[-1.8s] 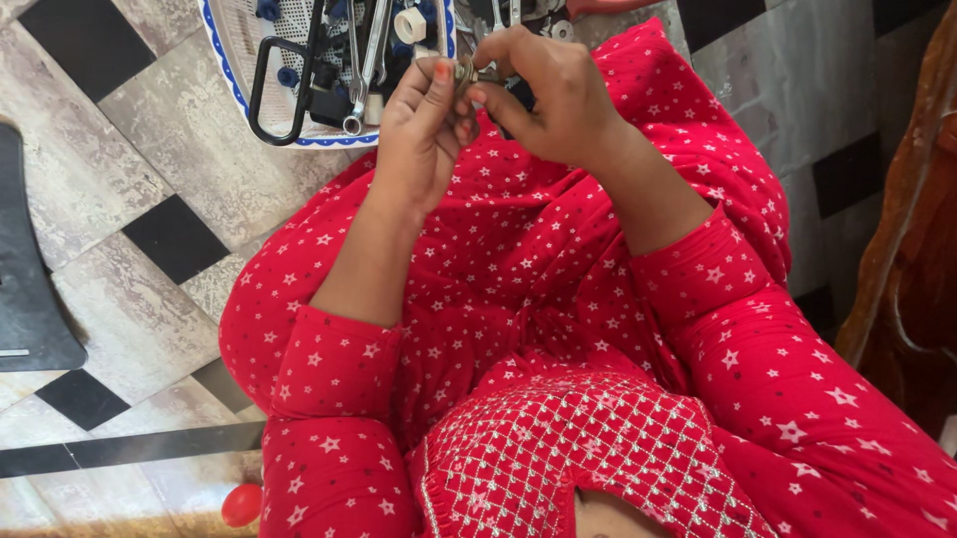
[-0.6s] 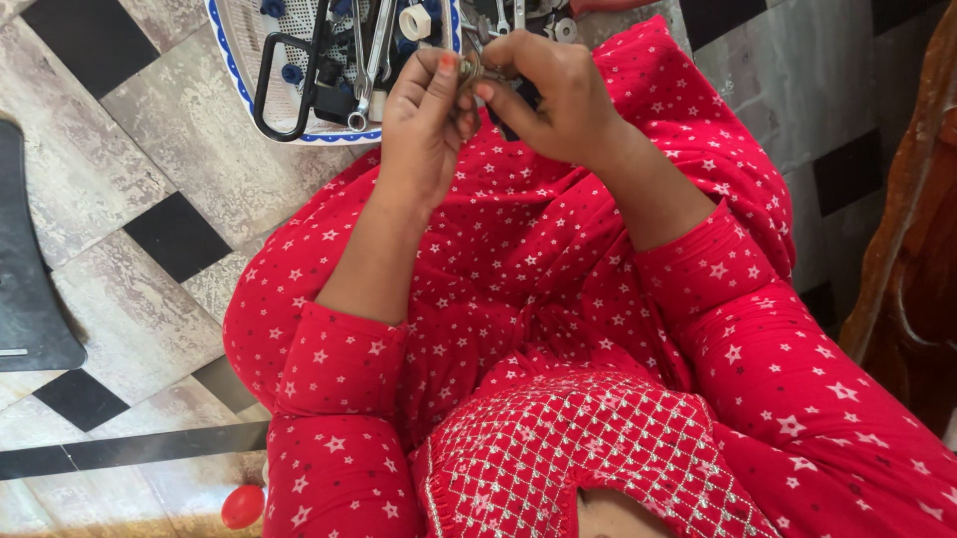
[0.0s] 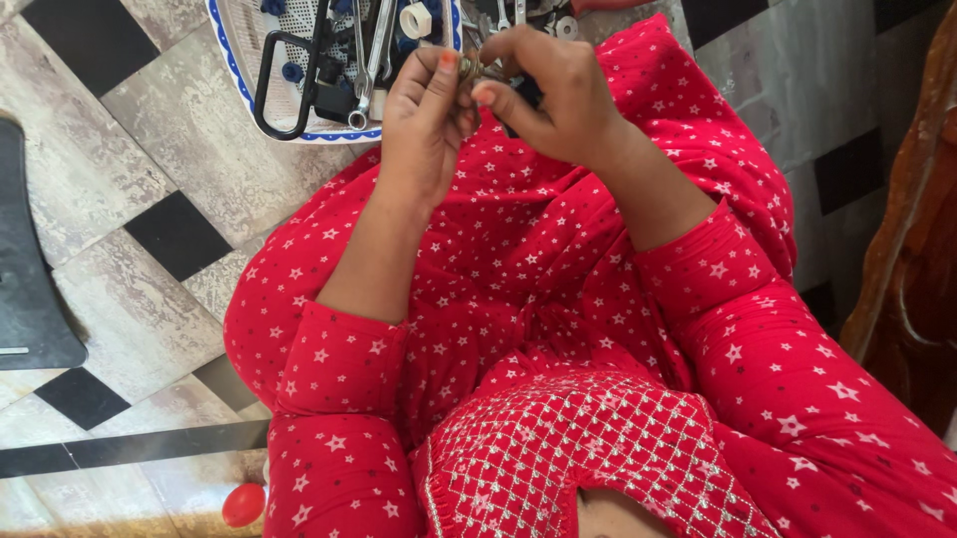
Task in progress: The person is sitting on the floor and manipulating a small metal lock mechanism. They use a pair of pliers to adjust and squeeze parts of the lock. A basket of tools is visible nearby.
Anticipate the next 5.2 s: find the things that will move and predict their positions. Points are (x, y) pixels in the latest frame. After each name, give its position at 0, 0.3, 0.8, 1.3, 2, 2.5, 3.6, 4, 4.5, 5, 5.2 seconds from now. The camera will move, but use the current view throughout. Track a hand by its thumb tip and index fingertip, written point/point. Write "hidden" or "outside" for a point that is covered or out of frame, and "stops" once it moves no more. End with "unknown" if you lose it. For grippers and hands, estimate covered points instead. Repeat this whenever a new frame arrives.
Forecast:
small brass lock mechanism: (470, 69) (470, 67) (471, 63) (475, 67) (475, 59) (477, 44) (493, 61) (487, 68) (486, 66) (445, 55) (439, 51)
dark patterned cloth: (522, 99) (519, 102) (519, 103) (513, 140) (512, 137) (534, 43) (528, 44) (524, 71) (519, 69) (501, 39) (508, 38)
left hand: (445, 56)/(456, 64) (446, 58)/(455, 67) (445, 56)/(452, 60) (451, 58)/(459, 62) (451, 56)/(460, 58) (470, 70)/(459, 29) (473, 83)/(482, 49) (487, 80)/(483, 52) (493, 95)/(482, 61) (471, 68)/(466, 42) (462, 65)/(449, 40)
right hand: (479, 88)/(495, 58) (484, 80)/(493, 59) (487, 80)/(494, 50) (497, 64)/(485, 84) (494, 65)/(485, 74) outside (552, 2)/outside (523, 27)/(515, 13) (515, 27)/(515, 5) (534, 17)/outside (541, 11)/outside

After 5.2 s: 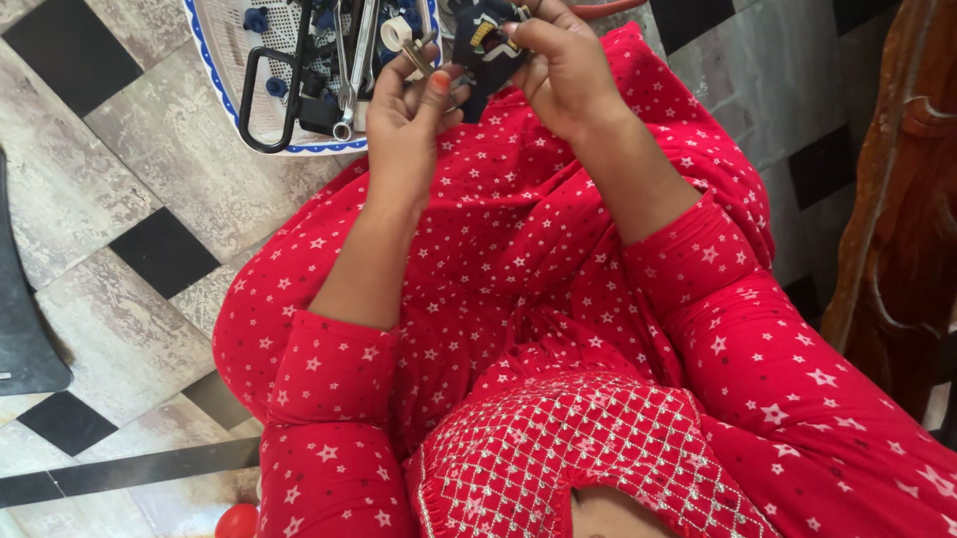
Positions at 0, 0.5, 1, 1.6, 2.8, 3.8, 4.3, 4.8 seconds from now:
small brass lock mechanism: (419, 61) (411, 67) (441, 60) (468, 67) (460, 54) (455, 65) (466, 61) (468, 66)
dark patterned cloth: (486, 48) (450, 65) (492, 55) (488, 15) (504, 48) (489, 71) (486, 73) (495, 67)
left hand: (441, 74)/(428, 51) (431, 72)/(428, 64) (443, 75)/(452, 64) (439, 77)/(446, 70) (457, 66)/(457, 51) (448, 65)/(449, 47) (461, 65)/(455, 48) (461, 63)/(459, 53)
right hand: (516, 21)/outside (446, 102)/(445, 50) (471, 74)/(486, 29) (487, 25)/outside (497, 53)/(498, 28) (468, 87)/(459, 40) (482, 72)/(483, 16) (473, 84)/(481, 21)

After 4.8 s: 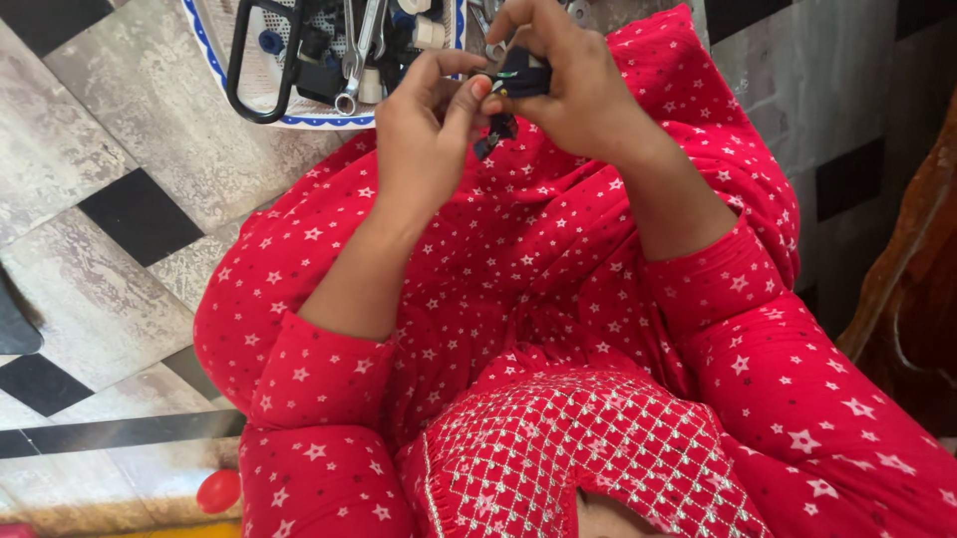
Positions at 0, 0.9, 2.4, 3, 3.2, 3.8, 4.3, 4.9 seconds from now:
small brass lock mechanism: (487, 79) (490, 115) hidden hidden hidden hidden outside hidden
dark patterned cloth: (517, 82) (528, 133) (516, 47) outside (535, 29) (529, 36) (615, 6) (613, 8)
left hand: (480, 77)/(478, 64) (485, 120)/(473, 110) (488, 54)/(468, 40) (488, 39)/(472, 18) (494, 41)/(473, 17) (489, 17)/(487, 18) outside outside
right hand: (491, 98)/(507, 30) (511, 132)/(515, 114) (508, 57)/(511, 23) (529, 23)/outside (513, 53)/(505, 19) (496, 38)/(525, 14) outside outside

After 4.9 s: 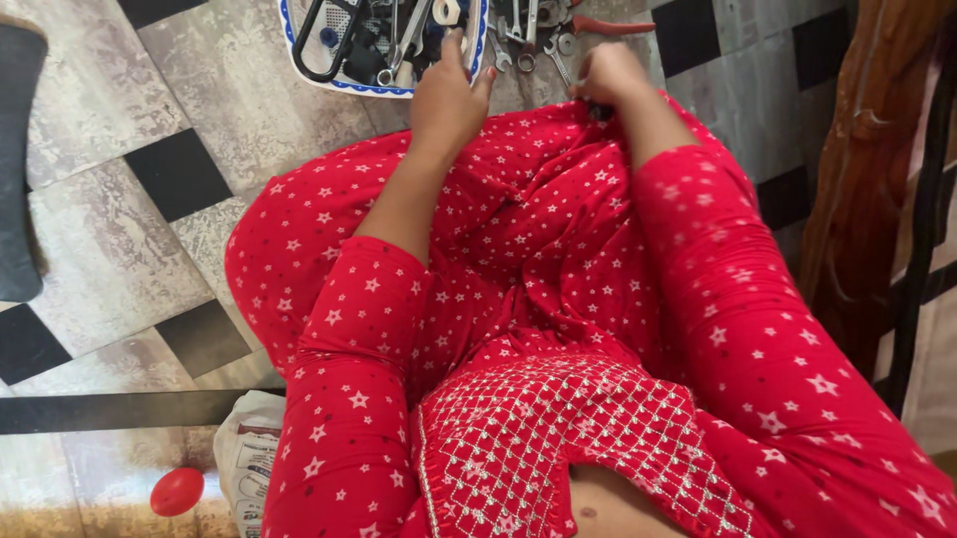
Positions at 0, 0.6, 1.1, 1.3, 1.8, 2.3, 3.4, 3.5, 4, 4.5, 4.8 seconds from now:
dark patterned cloth: (600, 108) (571, 70) (575, 81) (581, 85) hidden hidden (625, 139) (591, 150) (583, 89) (567, 78) (616, 62)
red-handled pliers: (583, 16) (583, 16) (583, 16) (583, 16) (582, 20) (632, 23) (629, 62) (612, 76) (528, 122) (532, 126) (536, 130)
left hand: (491, 71)/(456, 29) (498, 76)/(467, 39) (498, 77)/(469, 44) (498, 78)/(469, 45) (501, 78)/(474, 48) (501, 87)/(491, 67) (590, 56)/(579, 88) (583, 77)/(591, 95) (519, 153)/(530, 123) (527, 153)/(518, 115) (525, 162)/(528, 135)
right hand: (576, 89)/(588, 75) (559, 59)/(575, 36) (558, 55)/(574, 37) (593, 38)/(597, 6) (585, 46)/(599, 34) (629, 51)/(650, 36) (653, 76)/(627, 103) (618, 76)/(594, 97) (632, 43)/(608, 42) (546, 80)/(576, 32) (597, 55)/(618, 50)

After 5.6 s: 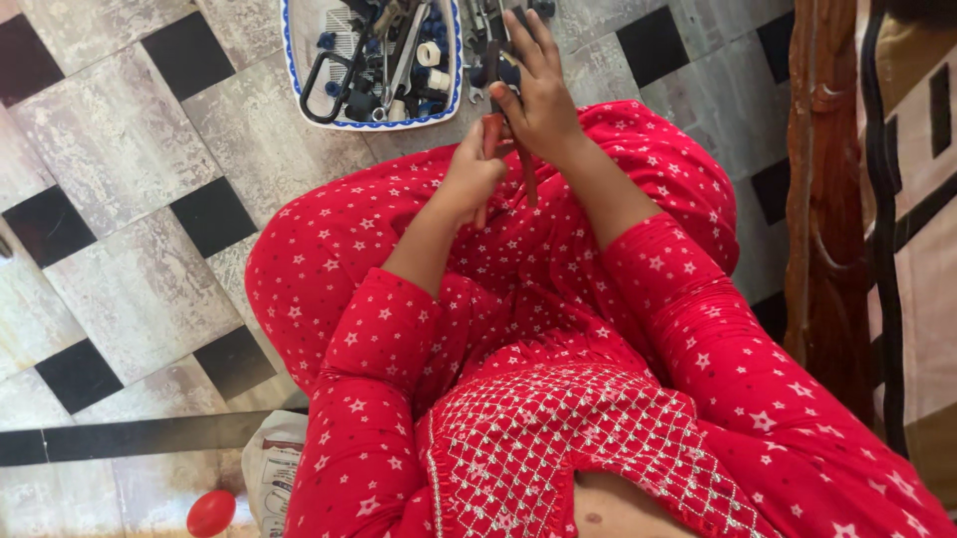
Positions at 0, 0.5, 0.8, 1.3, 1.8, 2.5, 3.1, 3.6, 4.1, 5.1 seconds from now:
dark patterned cloth: (505, 75) (558, 45) (562, 104) (519, 149) (556, 118) (498, 119) (581, 63) (539, 88) (529, 104) (548, 89)
red-handled pliers: (499, 123) (489, 106) (490, 118) (493, 131) (549, 147) (502, 134) (508, 120) (524, 116) (496, 100) (495, 103)
left hand: (500, 167)/(506, 117) (498, 144)/(492, 103) (510, 127)/(494, 120) (504, 126)/(501, 153) (555, 182)/(547, 178) (519, 165)/(505, 157) (515, 158)/(499, 141) (500, 119)/(487, 117) (515, 129)/(504, 92) (505, 132)/(500, 96)
right hand: (490, 86)/(492, 52) (590, 39)/(576, 16) (586, 54)/(578, 70) (517, 108)/(504, 95) (599, 43)/(556, 45) (495, 99)/(501, 97) (610, 31)/(602, 31) (525, 88)/(511, 98) (531, 94)/(523, 69) (542, 76)/(546, 61)

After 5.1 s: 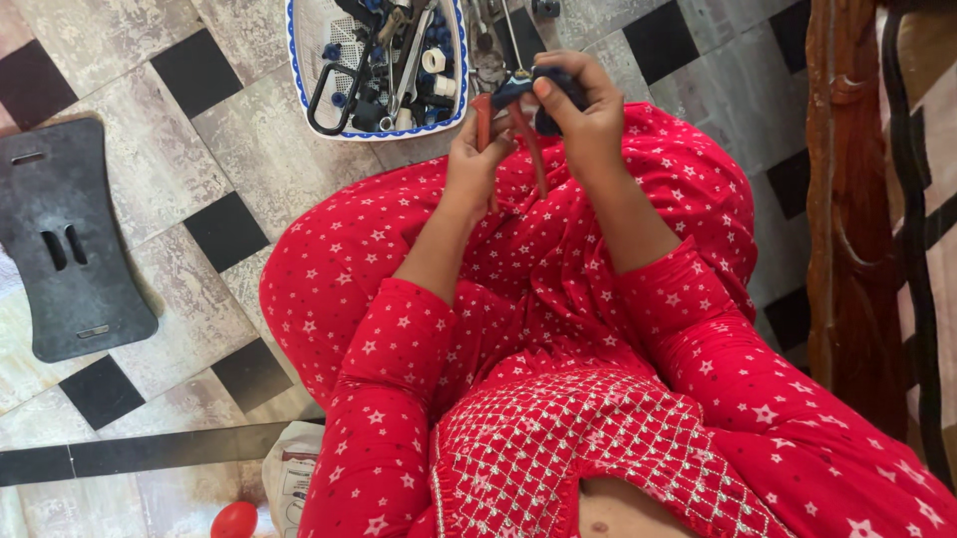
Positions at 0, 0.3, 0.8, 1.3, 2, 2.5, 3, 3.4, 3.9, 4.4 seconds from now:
dark patterned cloth: (550, 93) (548, 81) (577, 39) (555, 73) (559, 95) (559, 95) (537, 114) (535, 172) (523, 197) (526, 185)
red-handled pliers: (498, 108) (510, 104) (540, 128) (533, 125) (519, 100) (485, 99) (526, 150) (514, 168) (497, 174) (501, 171)
left hand: (508, 137)/(503, 100) (514, 144)/(510, 99) (540, 155)/(538, 125) (534, 149)/(527, 119) (520, 133)/(507, 98) (494, 120)/(490, 101) (524, 146)/(538, 152) (502, 170)/(519, 160) (509, 168)/(514, 174) (512, 173)/(511, 168)
right hand: (543, 81)/(547, 65) (560, 69)/(561, 47) (583, 24)/(588, 17) (558, 70)/(554, 55) (557, 93)/(551, 68) (554, 82)/(555, 48) (541, 117)/(541, 86) (528, 185)/(531, 150) (524, 177)/(520, 175) (520, 180)/(513, 166)

